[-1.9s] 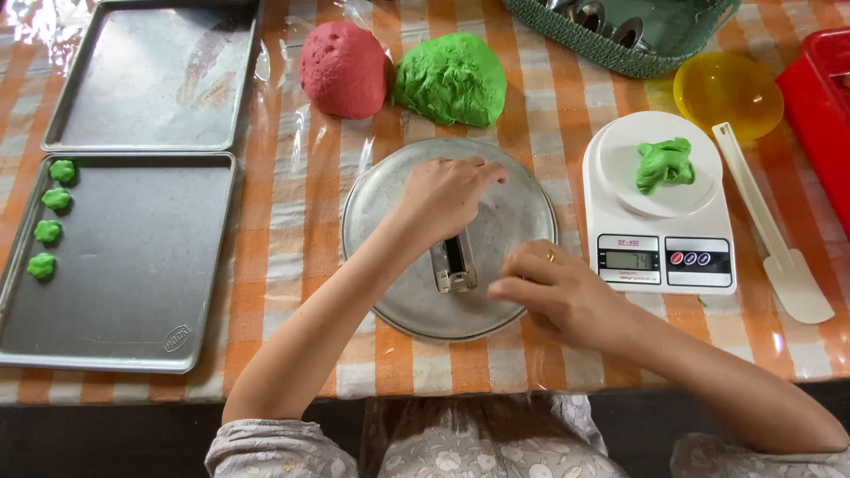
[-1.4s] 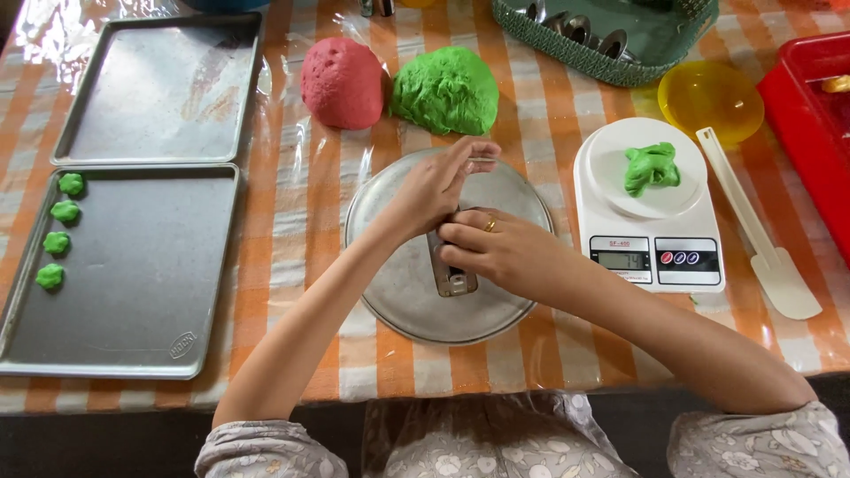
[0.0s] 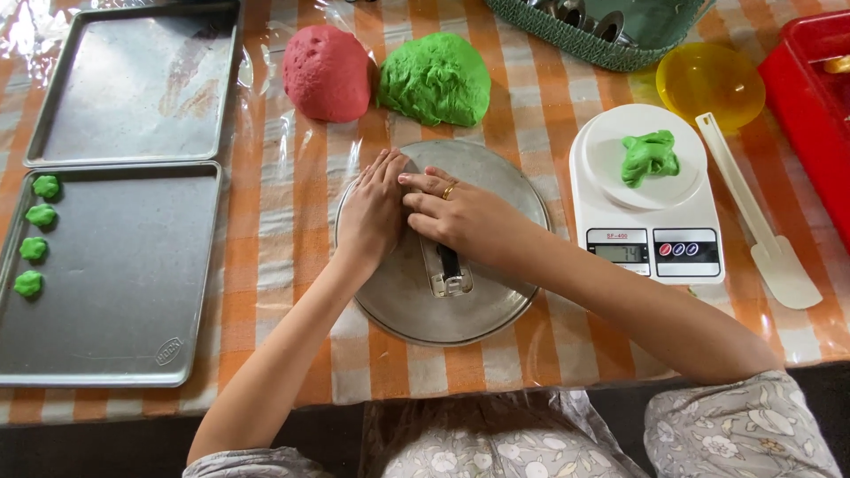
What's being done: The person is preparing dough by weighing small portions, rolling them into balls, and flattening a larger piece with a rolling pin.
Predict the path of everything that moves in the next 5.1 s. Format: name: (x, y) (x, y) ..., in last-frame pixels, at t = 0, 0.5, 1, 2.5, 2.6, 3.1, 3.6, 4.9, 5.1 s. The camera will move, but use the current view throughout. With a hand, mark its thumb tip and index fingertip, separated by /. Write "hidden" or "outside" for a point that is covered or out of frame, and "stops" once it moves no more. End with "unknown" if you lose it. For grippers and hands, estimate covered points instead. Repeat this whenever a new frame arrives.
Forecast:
metal cookie cutter with black handle: (440, 239) (445, 200) (449, 227) (460, 245) stops
left hand: (393, 191)/(406, 162) (386, 199)/(404, 158) (406, 227)/(438, 237) (419, 254)/(449, 258) (414, 257)/(450, 263) (425, 263)/(436, 294) (432, 269)/(439, 287) (421, 254)/(437, 266) (424, 249)/(434, 263)
right hand: (421, 224)/(413, 221) (426, 166)/(396, 169) (426, 188)/(387, 162) (441, 208)/(406, 188) (444, 212)/(408, 193) (441, 208)/(405, 183) (431, 216)/(398, 193) (442, 213)/(405, 186) (438, 216)/(400, 191)

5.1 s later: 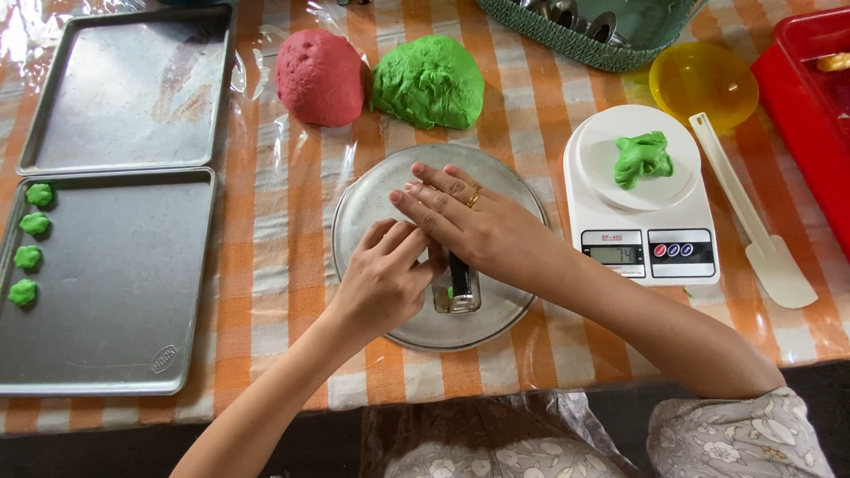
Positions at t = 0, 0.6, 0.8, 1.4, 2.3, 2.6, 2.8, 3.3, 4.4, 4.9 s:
metal cookie cutter with black handle: (454, 256) (461, 242) (471, 245) (469, 240) (449, 258) (447, 259) (447, 252) (543, 113) (716, 77) (554, 89)
green dough flower: hidden (430, 208) (430, 208) (430, 208) (430, 208) (430, 208) (430, 208) (430, 208) (425, 192) (423, 184)
left hand: (419, 256)/(429, 269) (416, 234)/(459, 230) (396, 224)/(445, 197) (397, 210)/(442, 202) (415, 256)/(426, 238) (418, 256)/(429, 232) (411, 239)/(430, 233) (389, 215)/(417, 196) (422, 187)/(433, 186) (418, 189)/(429, 168)
right hand: (432, 222)/(394, 198) (447, 207)/(413, 176) (454, 205)/(420, 177) (452, 202)/(417, 179) (424, 225)/(384, 205) (420, 227)/(382, 207) (425, 219)/(388, 198) (534, 110)/(543, 108) (740, 48)/(734, 34) (570, 68)/(534, 51)

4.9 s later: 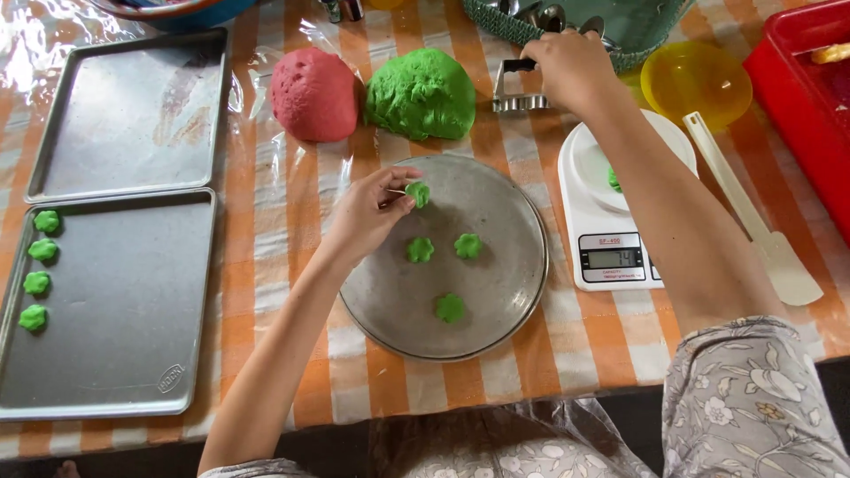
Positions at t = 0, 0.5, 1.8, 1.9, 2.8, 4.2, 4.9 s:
green dough flower: (420, 250) (420, 250) (29, 349) (34, 349) (33, 352) (22, 351) (15, 345)
left hand: (411, 200)/(422, 178) (414, 232)/(427, 224) (18, 344)/(9, 349) (26, 344)/(20, 349) (35, 310)/(9, 315) (18, 338)/(12, 343) outside
right hand: (559, 73)/(522, 57) (498, 183)/(484, 189) (487, 251)/(449, 233) (489, 251)/(450, 233) (487, 256)/(451, 235) (487, 256)/(451, 237) (503, 248)/(449, 224)

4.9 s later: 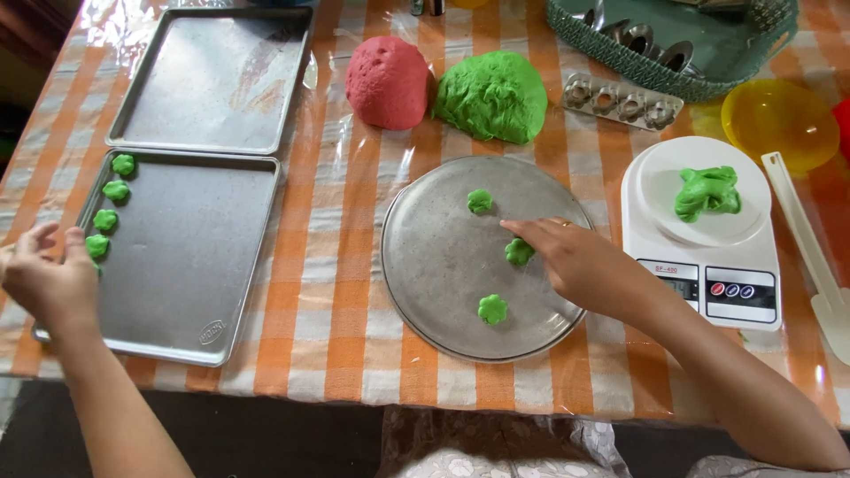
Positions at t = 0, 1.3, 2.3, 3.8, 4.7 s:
green dough flower: (518, 251) (518, 251) (518, 251) (135, 192) (155, 174)
green dough flower: (493, 309) (31, 292) hidden (71, 300) (71, 300)
left hand: (72, 227)/(55, 225) (23, 294)/(9, 293) (75, 216)/(63, 198) (130, 181)/(125, 186) (85, 186)/(91, 183)

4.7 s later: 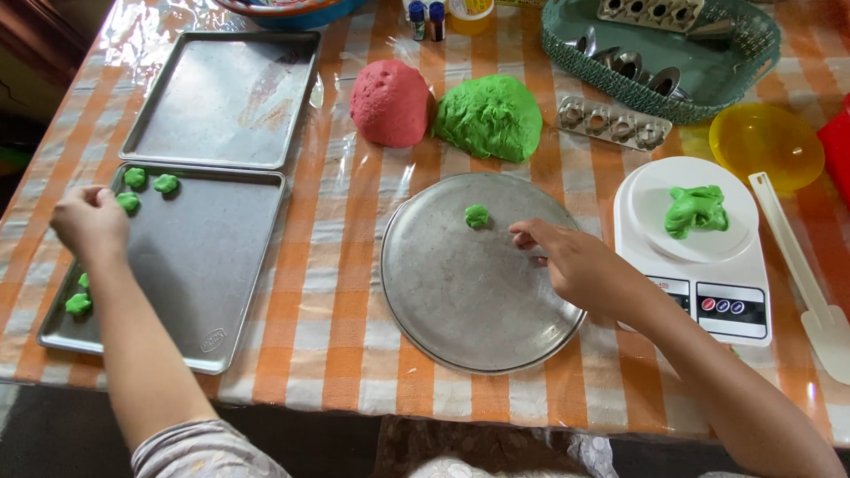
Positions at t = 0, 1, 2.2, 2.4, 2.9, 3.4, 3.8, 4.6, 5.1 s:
left hand: (99, 194)/(105, 192) (109, 217)/(105, 215) (121, 198)/(121, 188) (114, 198)/(123, 189) (104, 221)/(121, 194) (118, 242)/(97, 240) (132, 234)/(105, 236) (118, 218)/(114, 217) (88, 234)/(93, 233)

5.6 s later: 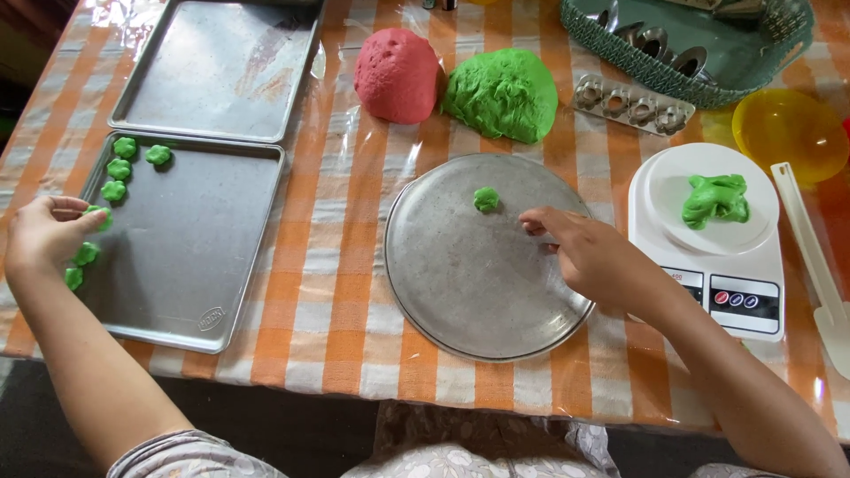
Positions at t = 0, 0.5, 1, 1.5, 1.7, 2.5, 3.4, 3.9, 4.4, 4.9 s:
green dough flower: (72, 278) (72, 278) (72, 278) (72, 278) (72, 278) (72, 278) (75, 269) (81, 268) (80, 267) (77, 260)
left hand: (107, 213)/(86, 213) (99, 196)/(95, 195) (125, 187)/(100, 194) (77, 241)/(74, 235) (95, 254)/(77, 245) (100, 241)/(84, 243) (89, 269)/(67, 268) (60, 257)/(69, 259) (87, 274)/(75, 260) (77, 261)/(64, 262)

